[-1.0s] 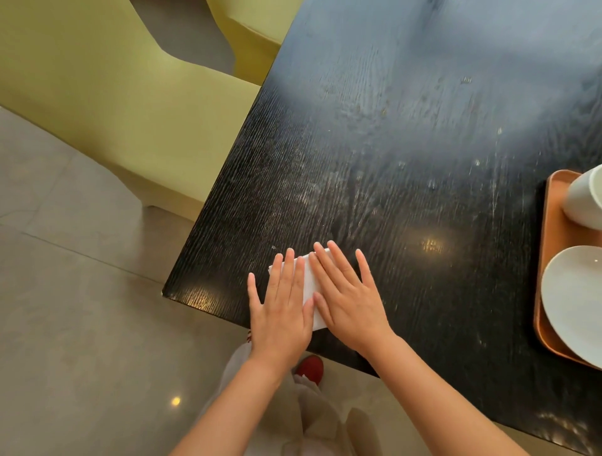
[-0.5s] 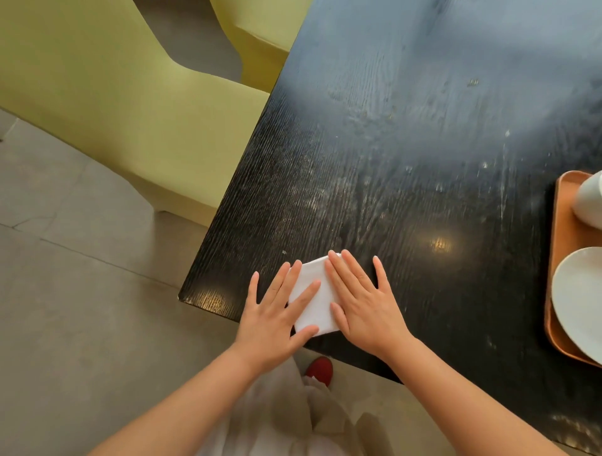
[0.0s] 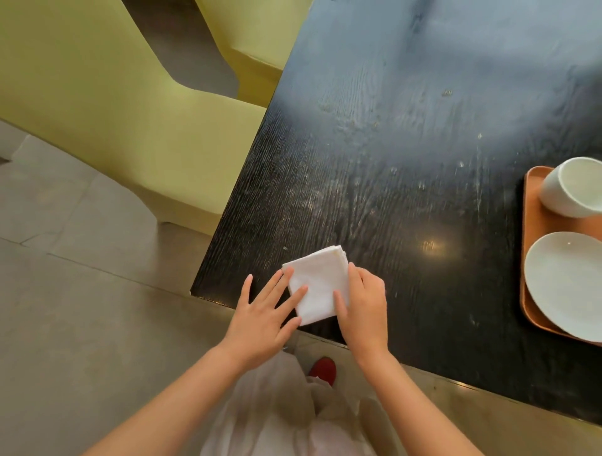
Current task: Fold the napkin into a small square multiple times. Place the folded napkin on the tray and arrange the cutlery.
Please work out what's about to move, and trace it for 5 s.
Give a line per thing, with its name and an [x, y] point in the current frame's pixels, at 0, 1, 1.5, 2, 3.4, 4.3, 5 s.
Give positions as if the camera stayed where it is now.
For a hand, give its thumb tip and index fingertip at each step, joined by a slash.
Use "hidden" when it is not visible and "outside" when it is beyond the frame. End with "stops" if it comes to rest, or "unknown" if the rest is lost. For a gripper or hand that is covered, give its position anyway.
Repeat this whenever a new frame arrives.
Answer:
white folded napkin: [318, 284] [437, 271] [546, 265] outside [543, 231] [555, 229] [558, 229]
white cup: [574, 187] [574, 187] [574, 187] [574, 187] [574, 187] [570, 194] [568, 199]
left hand: [297, 314]/[303, 284] [447, 283]/[447, 279] outside outside outside [553, 193]/[563, 164] [552, 194]/[558, 165]
right hand: [336, 290]/[349, 265] [546, 310]/[555, 289] outside outside outside [596, 232]/[597, 194] [598, 231]/[597, 192]

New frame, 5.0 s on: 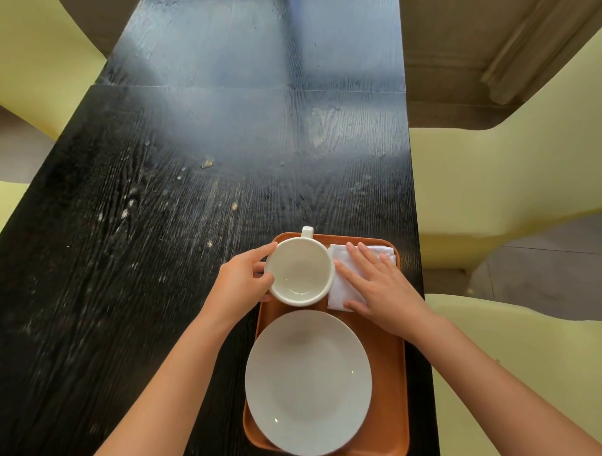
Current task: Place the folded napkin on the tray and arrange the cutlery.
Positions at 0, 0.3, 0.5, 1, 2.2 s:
white cup: [299, 271] [300, 271] [299, 270] [299, 270] [302, 291]
white plate: [309, 382] [309, 382] [309, 382] [315, 382] [326, 440]
left hand: [271, 272]/[276, 237] [275, 269]/[273, 233] [250, 311]/[246, 286] [266, 362]/[269, 341] [283, 335]/[288, 307]
right hand: [342, 298]/[335, 255] [343, 297]/[339, 257] [367, 325]/[370, 307] [370, 372]/[364, 355] [316, 327]/[322, 304]

